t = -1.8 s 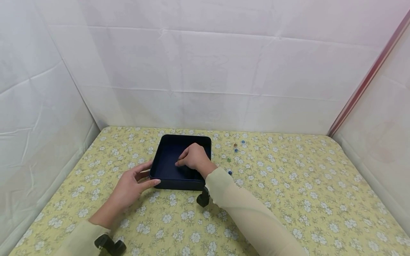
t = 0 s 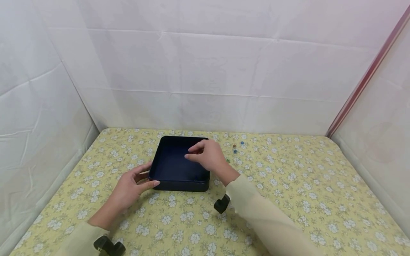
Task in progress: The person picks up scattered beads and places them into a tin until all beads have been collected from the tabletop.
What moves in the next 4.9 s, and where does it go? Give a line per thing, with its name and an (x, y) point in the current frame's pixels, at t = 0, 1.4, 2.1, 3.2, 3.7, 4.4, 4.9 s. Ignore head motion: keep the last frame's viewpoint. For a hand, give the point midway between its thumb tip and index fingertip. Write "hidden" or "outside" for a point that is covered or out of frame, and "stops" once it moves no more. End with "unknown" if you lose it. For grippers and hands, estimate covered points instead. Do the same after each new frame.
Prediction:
dark blue glass bead: (229, 174) (229, 174) (229, 174) (229, 173) (229, 173) (226, 170) (221, 166)
right hand: (185, 154) (215, 163) (221, 170) (222, 174) (222, 174) (219, 171) (215, 167)

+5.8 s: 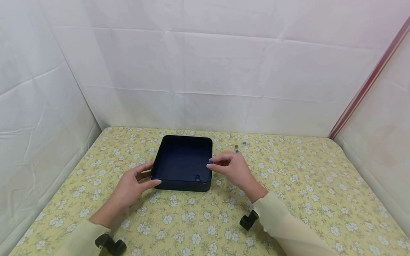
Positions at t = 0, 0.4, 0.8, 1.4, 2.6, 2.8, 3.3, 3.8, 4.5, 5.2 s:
dark blue glass bead: (210, 162) (204, 160) (199, 156) (190, 152) (179, 151) (179, 152) (177, 153) (177, 154) (177, 157) (178, 157)
right hand: (205, 162) (199, 161) (194, 158) (186, 154) (175, 153) (174, 153) (174, 154) (173, 156) stops

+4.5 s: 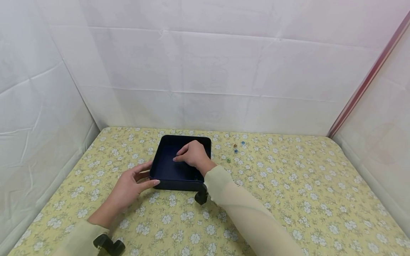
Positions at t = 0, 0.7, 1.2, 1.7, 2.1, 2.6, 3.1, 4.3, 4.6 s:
dark blue glass bead: (176, 156) (177, 157) (199, 177) stops
right hand: (173, 158) (173, 157) (175, 153) (188, 147) (201, 144) (212, 147) (217, 151) (222, 159) (222, 159)

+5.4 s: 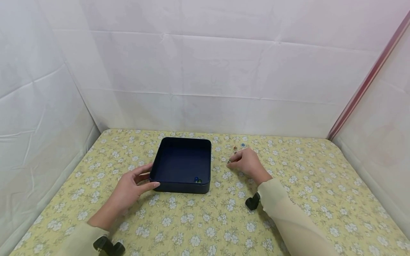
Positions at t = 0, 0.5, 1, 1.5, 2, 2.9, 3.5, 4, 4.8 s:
green glass bead: (229, 162) (229, 162) (229, 162) (229, 163) (229, 163) (228, 163) (226, 163) (224, 161) (219, 159)
right hand: (223, 162) (223, 162) (223, 163) (223, 163) (223, 163) (223, 163) (220, 163) (218, 162) (214, 158)

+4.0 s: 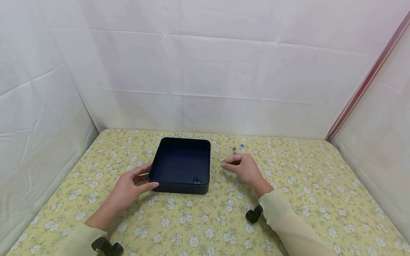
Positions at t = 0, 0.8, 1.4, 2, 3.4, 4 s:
green glass bead: (223, 161) (218, 159) (211, 157) (204, 154) (186, 151) (180, 150)
right hand: (217, 163) (213, 159) (206, 157) (199, 155) (181, 151) (174, 151)

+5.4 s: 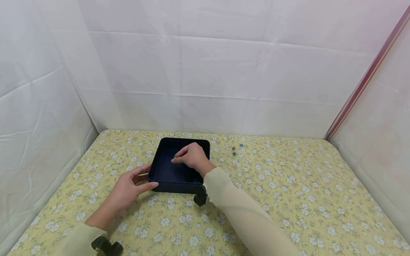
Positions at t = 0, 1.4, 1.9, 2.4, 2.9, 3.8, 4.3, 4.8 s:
green glass bead: (175, 158) (187, 180) stops
right hand: (171, 159) (176, 157) (187, 150) (205, 142) (221, 140) (234, 138) (235, 143) (235, 145)

